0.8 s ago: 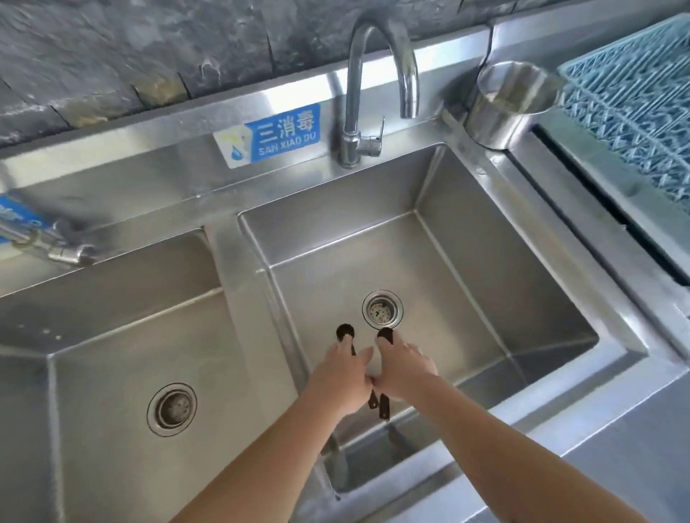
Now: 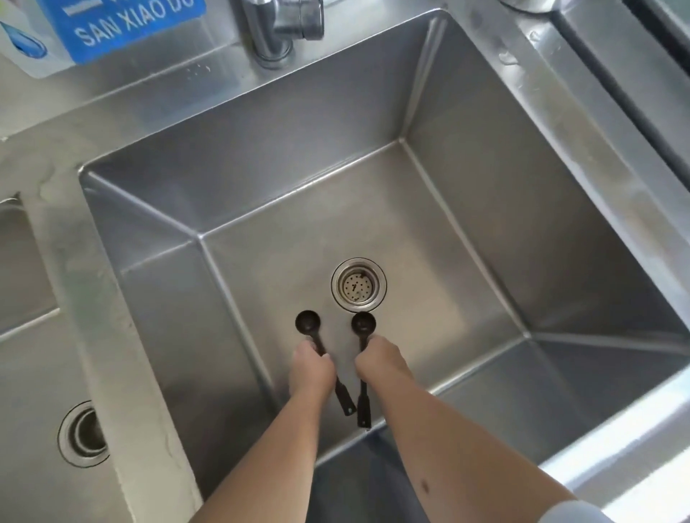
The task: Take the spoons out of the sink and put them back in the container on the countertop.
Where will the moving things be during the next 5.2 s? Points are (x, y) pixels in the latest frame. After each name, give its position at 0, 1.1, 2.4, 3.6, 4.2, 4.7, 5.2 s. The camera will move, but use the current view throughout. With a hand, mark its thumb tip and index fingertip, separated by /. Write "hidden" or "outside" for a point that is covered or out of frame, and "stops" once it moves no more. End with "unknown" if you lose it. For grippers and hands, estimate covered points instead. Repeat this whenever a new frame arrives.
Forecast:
dark brown long-handled spoon: (328, 364) (245, 416) hidden hidden hidden hidden hidden
dark brown long-handled spoon: (363, 370) (337, 411) hidden hidden hidden hidden hidden
left hand: (323, 358)/(322, 355) (251, 385)/(254, 371) unknown
right hand: (364, 361)/(363, 352) (329, 369)/(318, 380) unknown

